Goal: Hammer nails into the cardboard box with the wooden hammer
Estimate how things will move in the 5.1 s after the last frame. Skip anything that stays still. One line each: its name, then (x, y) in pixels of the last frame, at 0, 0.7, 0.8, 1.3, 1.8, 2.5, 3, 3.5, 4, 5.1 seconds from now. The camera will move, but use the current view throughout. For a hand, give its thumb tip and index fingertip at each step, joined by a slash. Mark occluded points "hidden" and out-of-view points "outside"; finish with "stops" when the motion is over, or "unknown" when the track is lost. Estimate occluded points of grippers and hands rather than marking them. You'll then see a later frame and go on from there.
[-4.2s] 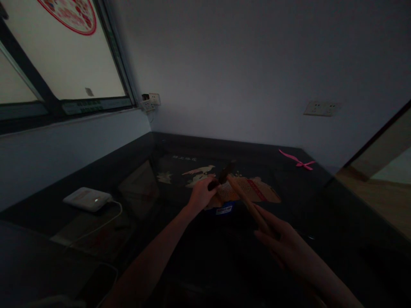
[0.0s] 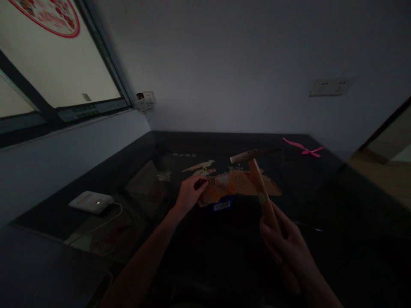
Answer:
small dark nail: hidden hidden hidden hidden hidden hidden hidden (226, 226) (216, 172) (219, 177)
left hand: (206, 183)/(207, 182) (209, 183)/(209, 182) (209, 183)/(209, 182) (209, 182)/(209, 182) (208, 187)/(208, 179) (224, 232)/(226, 229) (224, 229)/(223, 228) (226, 225)/(229, 226) (215, 172)/(214, 170) (219, 179)/(221, 175)

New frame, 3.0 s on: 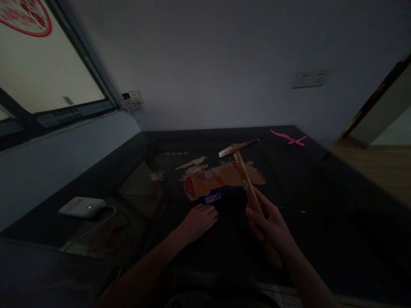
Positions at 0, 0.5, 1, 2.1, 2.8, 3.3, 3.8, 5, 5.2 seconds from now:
hammer with wooden handle: (249, 187) (249, 187) (248, 187) (246, 188) (234, 190) (231, 190) (233, 189) (231, 194) (233, 193)
small dark nail: hidden (215, 215) (204, 166) (208, 171) hidden hidden hidden hidden hidden
left hand: (215, 220)/(215, 219) (215, 215)/(218, 215) (202, 166)/(202, 164) (207, 173)/(210, 169) (207, 176)/(208, 173) stops
right hand: (245, 206)/(245, 185) (244, 206)/(246, 184) (245, 207)/(246, 185) (241, 206)/(244, 186) (235, 209)/(233, 185) (233, 211)/(231, 186) (234, 212)/(233, 186) (234, 214)/(231, 189) (234, 214)/(231, 189)

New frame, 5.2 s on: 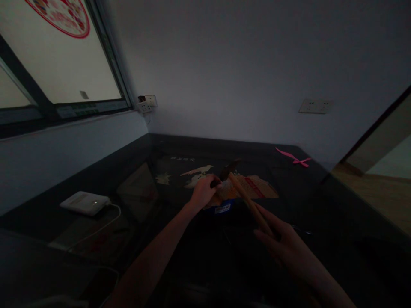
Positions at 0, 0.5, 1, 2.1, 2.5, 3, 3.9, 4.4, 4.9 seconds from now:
hammer with wooden handle: (251, 206) (250, 207) (250, 207) (251, 209) (251, 208) (249, 206) (252, 205) (262, 205) (298, 205)
left hand: (219, 186)/(221, 183) (220, 185)/(221, 182) (219, 186)/(221, 182) (219, 187)/(221, 181) (219, 186)/(220, 181) (219, 185)/(220, 183) (220, 185)/(220, 184) (220, 186)/(221, 184) (231, 214)/(235, 212)
right hand: (254, 228)/(248, 202) (253, 229)/(247, 203) (253, 230)/(247, 202) (254, 230)/(249, 205) (254, 229)/(249, 204) (253, 227)/(247, 201) (256, 227)/(250, 202) (264, 230)/(260, 206) (298, 225)/(281, 203)

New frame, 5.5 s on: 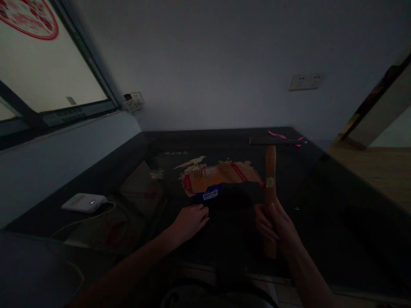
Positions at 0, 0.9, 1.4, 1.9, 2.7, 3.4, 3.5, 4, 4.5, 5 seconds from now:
hammer with wooden handle: (270, 182) (266, 183) (264, 182) (263, 182) (253, 179) (236, 183) (234, 186) (236, 184) (238, 181) (232, 186)
small dark nail: hidden (195, 222) (192, 178) (205, 162) (209, 169) hidden hidden hidden (209, 171) hidden
left hand: (206, 219)/(205, 220) (189, 221)/(190, 224) (191, 179)/(191, 179) (204, 162)/(203, 159) (208, 171)/(209, 168) stops
right hand: (268, 200)/(260, 184) (262, 200)/(255, 188) (259, 199)/(254, 187) (258, 198)/(255, 188) (248, 201)/(249, 187) (234, 204)/(233, 185) (234, 205)/(232, 186) (234, 205)/(233, 186) (236, 204)/(235, 184) (236, 207)/(231, 185)

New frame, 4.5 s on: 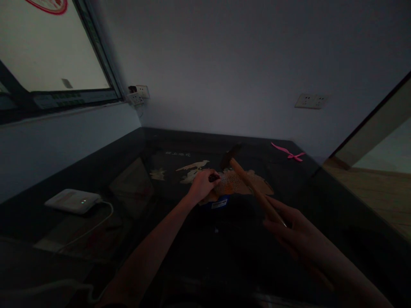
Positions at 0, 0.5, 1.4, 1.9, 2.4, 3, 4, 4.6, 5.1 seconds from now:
hammer with wooden handle: (259, 194) (253, 199) (253, 202) (254, 199) (254, 198) (252, 202) (254, 199) (253, 202) (261, 188)

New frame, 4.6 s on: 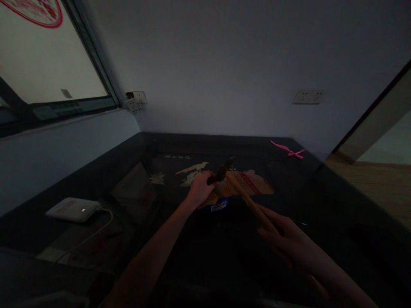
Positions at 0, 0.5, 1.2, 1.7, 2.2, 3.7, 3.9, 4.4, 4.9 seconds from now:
hammer with wooden handle: (252, 204) (259, 190) (255, 189) (253, 194) (261, 192) (258, 191) (257, 190) (253, 191) (253, 192)
left hand: (216, 183)/(218, 179) (217, 183)/(218, 181) (217, 176)/(219, 172) (229, 228)/(232, 224) (224, 228)/(223, 227) (221, 175)/(224, 173) (220, 176)/(223, 175) stops
right hand: (256, 228)/(249, 204) (264, 218)/(254, 199) (260, 212)/(249, 197) (256, 217)/(247, 197) (261, 210)/(252, 191) (256, 207)/(251, 192) (256, 207)/(251, 192) (251, 211)/(248, 195) (251, 210)/(248, 195)

